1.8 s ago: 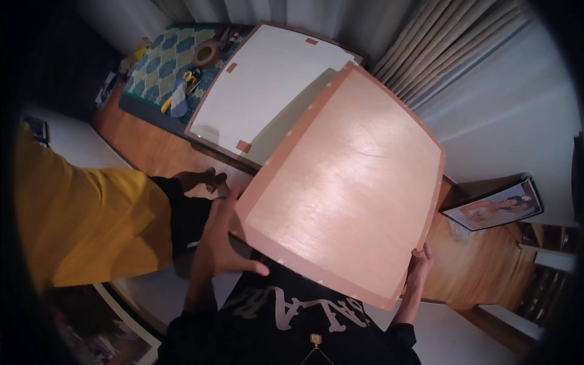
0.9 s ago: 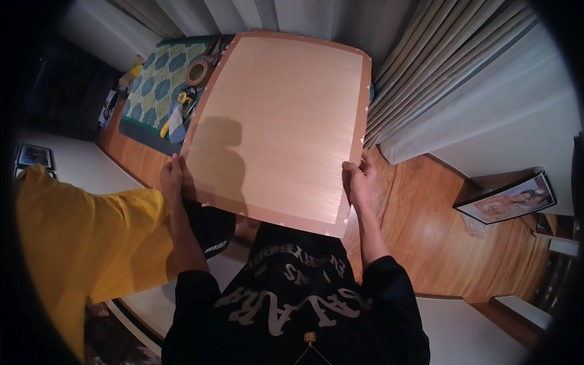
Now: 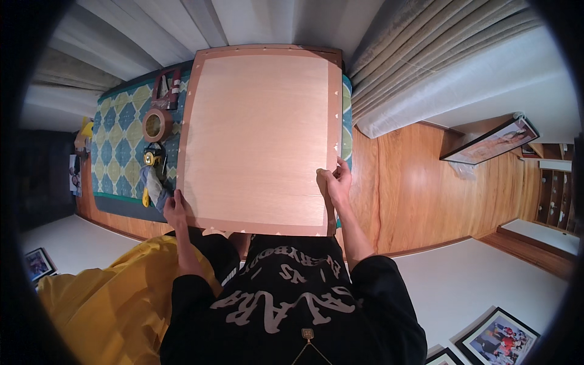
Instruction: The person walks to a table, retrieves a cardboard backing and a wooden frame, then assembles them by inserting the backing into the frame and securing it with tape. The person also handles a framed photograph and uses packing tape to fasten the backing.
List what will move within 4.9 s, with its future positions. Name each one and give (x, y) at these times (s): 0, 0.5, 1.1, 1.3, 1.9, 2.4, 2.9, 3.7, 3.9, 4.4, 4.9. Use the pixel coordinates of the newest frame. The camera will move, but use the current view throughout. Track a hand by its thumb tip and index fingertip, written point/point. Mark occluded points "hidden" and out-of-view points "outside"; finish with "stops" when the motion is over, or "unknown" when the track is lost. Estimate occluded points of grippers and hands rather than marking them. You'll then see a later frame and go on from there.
plywood backing board with taped edges: (260, 137) (258, 136) (256, 134) (257, 133) (251, 138) (257, 149) (256, 148) (261, 157) (261, 155) stops
left hand: (176, 190)/(178, 202) (179, 189)/(181, 200) (183, 189)/(183, 204) (184, 189)/(184, 202) (185, 194)/(180, 190) (193, 214)/(185, 203) (188, 203)/(182, 195) (188, 207)/(182, 201) (188, 205)/(182, 199) (187, 207)/(182, 201) (186, 209)/(182, 202)
right hand: (322, 171)/(332, 158) (323, 166)/(335, 156) (327, 162)/(335, 162) (327, 162)/(336, 159) (329, 165)/(344, 153) (340, 224)/(348, 213) (334, 216)/(341, 207) (332, 218)/(343, 207) (332, 217)/(340, 208) stops

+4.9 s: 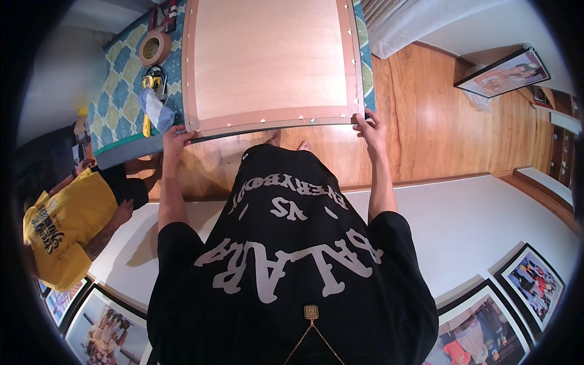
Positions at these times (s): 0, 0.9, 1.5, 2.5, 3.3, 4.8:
plywood backing board with taped edges: (269, 50) (270, 35) stops
left hand: (191, 131)/(186, 126) (202, 135)/(193, 130) (206, 128)/(201, 126) (187, 132)/(186, 132) (332, 114)/(336, 125) (241, 63)/(238, 63)
right hand: (356, 116)/(362, 111) (359, 115)/(363, 111) (368, 112)/(366, 110) (356, 116)/(360, 112) (356, 117)/(357, 113) (369, 67)/(377, 66)

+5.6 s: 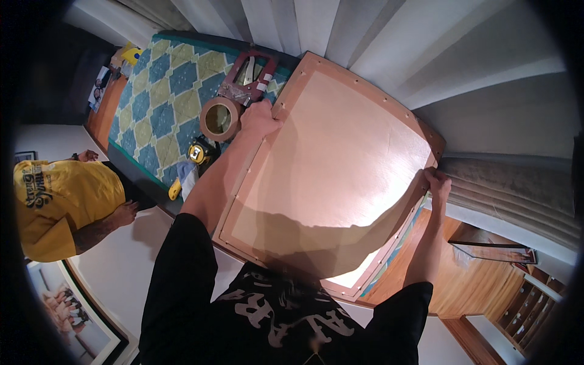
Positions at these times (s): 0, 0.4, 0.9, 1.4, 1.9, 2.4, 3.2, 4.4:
left hand: (278, 123)/(268, 110) (283, 114)/(278, 97) (305, 88)/(303, 82) (312, 86)/(310, 84) (317, 85)/(314, 83) (291, 108)/(287, 101) (291, 118)/(290, 109) (268, 140)/(266, 120)
right hand: (427, 172)/(433, 172) (428, 170)/(436, 167) (434, 160)/(440, 156) (435, 157)/(439, 155) (434, 152)/(435, 156) (429, 169)/(433, 172) (419, 176)/(425, 172) (407, 217)/(415, 211)

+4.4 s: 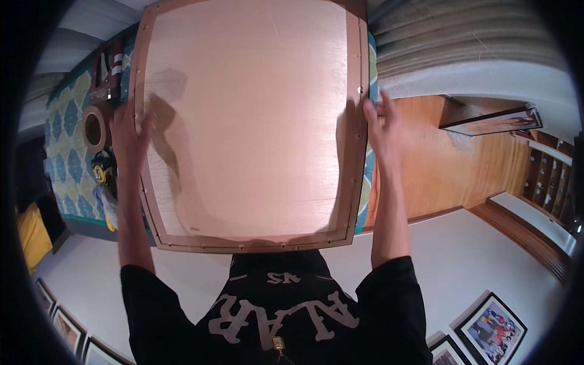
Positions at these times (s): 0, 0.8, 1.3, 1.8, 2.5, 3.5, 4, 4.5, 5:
plywood backing board with taped edges: (248, 114) (218, 138) hidden hidden hidden hidden hidden hidden hidden
black picture frame with portrait photo: (248, 114) (225, 138) (163, 328) (92, 285) (85, 266) (51, 244) (42, 195) (43, 173) (50, 169)
left hand: (146, 116)/(134, 99) (161, 191)/(143, 166) unknown
right hand: (361, 107)/(371, 96) (353, 202)/(358, 194) outside (228, 206)/(200, 160) (293, 145)/(294, 130) (293, 150)/(294, 134) (291, 155)/(293, 140) (291, 154)/(294, 138) (281, 154)/(284, 140)

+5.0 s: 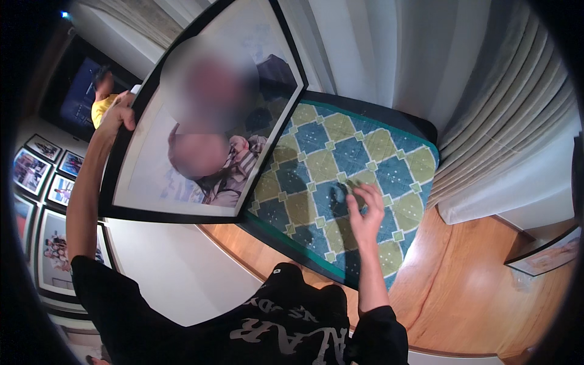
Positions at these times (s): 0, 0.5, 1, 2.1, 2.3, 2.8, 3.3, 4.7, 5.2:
plywood backing board with taped edges: hidden hidden (351, 176) (353, 196) stops
black picture frame with portrait photo: (205, 123) (262, 154) (351, 176) (353, 197) stops
left hand: (129, 112)/(137, 91) (257, 158)/(253, 152) (372, 242)/(365, 213) (255, 198)/(252, 193) (262, 179)/(261, 178) (267, 182)/(264, 179) (268, 185)/(261, 181) (273, 168)/(265, 170) (276, 159)/(275, 150)
right hand: (352, 198)/(357, 191) (268, 119)/(269, 115) (410, 223)/(407, 226) (387, 267)/(399, 263) (393, 253)/(406, 248) (397, 253)/(404, 251) (390, 254)/(397, 250) (402, 225)/(408, 224) (414, 203)/(425, 200)

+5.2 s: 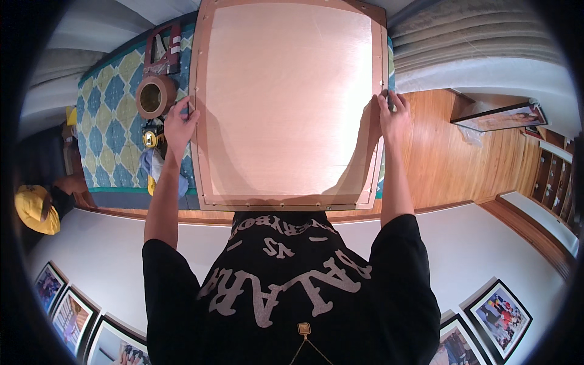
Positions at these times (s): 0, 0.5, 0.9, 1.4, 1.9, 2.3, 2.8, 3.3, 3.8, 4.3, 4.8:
left hand: (197, 111)/(189, 101) (198, 107)/(192, 93) (201, 104)/(195, 94) (203, 97)/(196, 88) (207, 198)/(201, 192) (206, 197)/(202, 192) (209, 198)/(204, 190) (214, 201)/(207, 190) (214, 196)/(195, 181) (216, 195)/(198, 181) (245, 201)/(245, 196)
right hand: (380, 98)/(389, 92) (375, 94)/(382, 87) (376, 92)/(380, 85) (375, 91)/(379, 79) (371, 192)/(381, 184) (368, 189)/(375, 183) (368, 190)/(372, 183) (358, 199)/(370, 185) (359, 196)/(377, 182) (359, 195)/(378, 179) (323, 199)/(324, 190)

